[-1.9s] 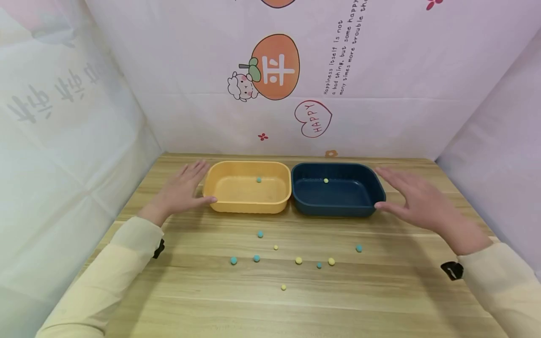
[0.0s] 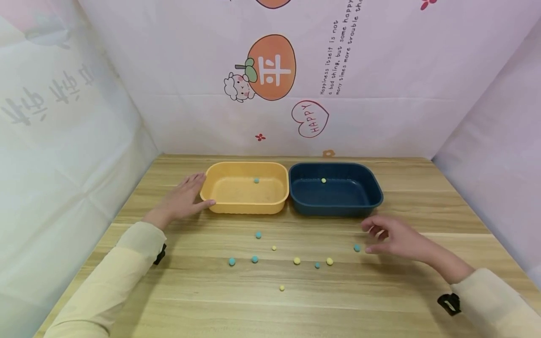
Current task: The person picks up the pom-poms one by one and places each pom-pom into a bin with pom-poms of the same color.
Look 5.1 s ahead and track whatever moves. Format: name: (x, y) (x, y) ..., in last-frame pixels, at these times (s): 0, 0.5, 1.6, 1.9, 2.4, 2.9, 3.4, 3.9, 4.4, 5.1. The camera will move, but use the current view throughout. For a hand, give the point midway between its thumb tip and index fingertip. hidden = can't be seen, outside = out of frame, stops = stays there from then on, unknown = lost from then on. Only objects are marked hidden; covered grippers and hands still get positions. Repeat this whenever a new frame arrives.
teal pom-pom: (358, 248) (358, 248) (358, 248) (357, 247) (359, 246) (358, 234) (351, 220) (327, 204) (304, 188) (271, 173)
right hand: (368, 239) (362, 245) (360, 248) (360, 248) (360, 246) (360, 235) (353, 220) (331, 204) (307, 187) (275, 172)

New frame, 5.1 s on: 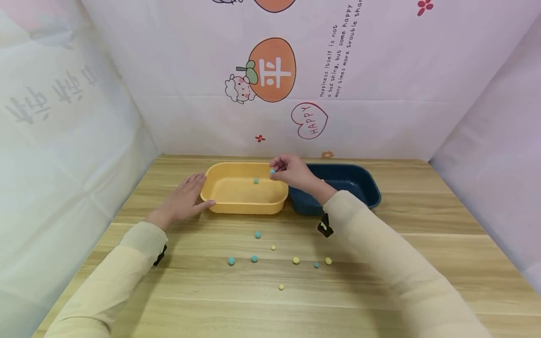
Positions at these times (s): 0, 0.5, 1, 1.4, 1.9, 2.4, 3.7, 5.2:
teal pom-pom: (272, 172) (259, 170) (260, 171) (246, 182) stops
right hand: (275, 172) (263, 171) (265, 170) (264, 169) (268, 165) (275, 164) (311, 226) (320, 268)

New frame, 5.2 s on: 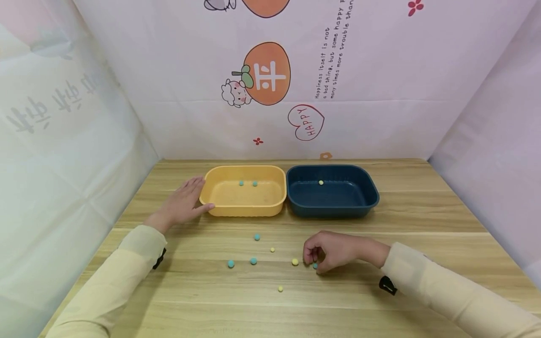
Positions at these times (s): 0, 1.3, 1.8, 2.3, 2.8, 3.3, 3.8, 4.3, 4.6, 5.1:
small teal pom-pom: (315, 266) (310, 254) (304, 239) (293, 218) (278, 195) (263, 181) (255, 178) (256, 179) (257, 179) hidden
right hand: (318, 269) (314, 257) (309, 240) (296, 219) (280, 194) (265, 180) (258, 177) stops

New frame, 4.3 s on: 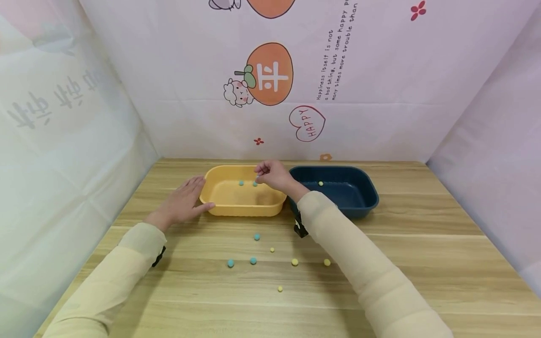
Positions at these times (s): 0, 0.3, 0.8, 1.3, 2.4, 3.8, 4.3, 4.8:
right hand: (261, 177) (261, 177) (261, 175) (262, 179) (262, 228) (256, 262) stops

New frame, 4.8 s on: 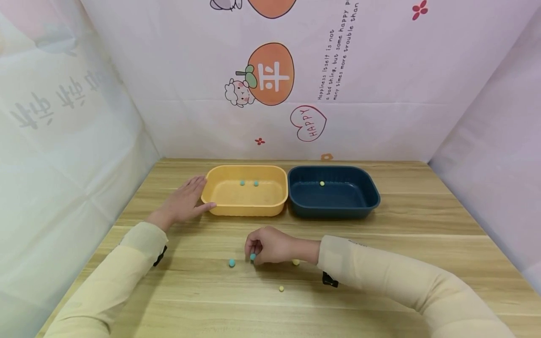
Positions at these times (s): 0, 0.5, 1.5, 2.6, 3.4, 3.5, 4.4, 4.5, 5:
teal pom-pom: (253, 257) (253, 245) (257, 194) (249, 176) hidden hidden (248, 203) stops
right hand: (256, 259) (257, 246) (260, 195) (253, 177) (254, 177) (254, 177) (255, 174) (256, 173) (259, 183)

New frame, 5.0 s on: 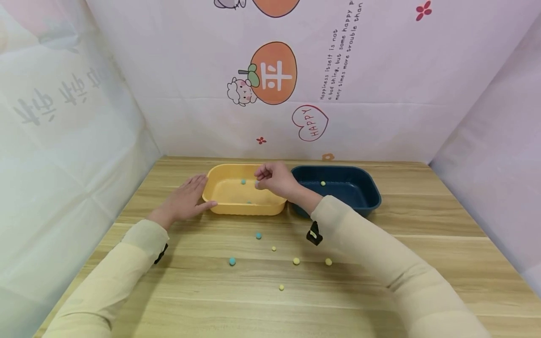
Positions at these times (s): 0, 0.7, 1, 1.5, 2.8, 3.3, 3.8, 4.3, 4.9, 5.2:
teal pom-pom: (259, 236) (259, 236) (259, 236) (259, 236) (258, 235) (258, 235) (257, 232) (258, 225) (259, 202) (258, 191)
right hand: (260, 182) (259, 214) (260, 222) (261, 231) (262, 238) (262, 237) (261, 234) (262, 227) (262, 204) (261, 192)

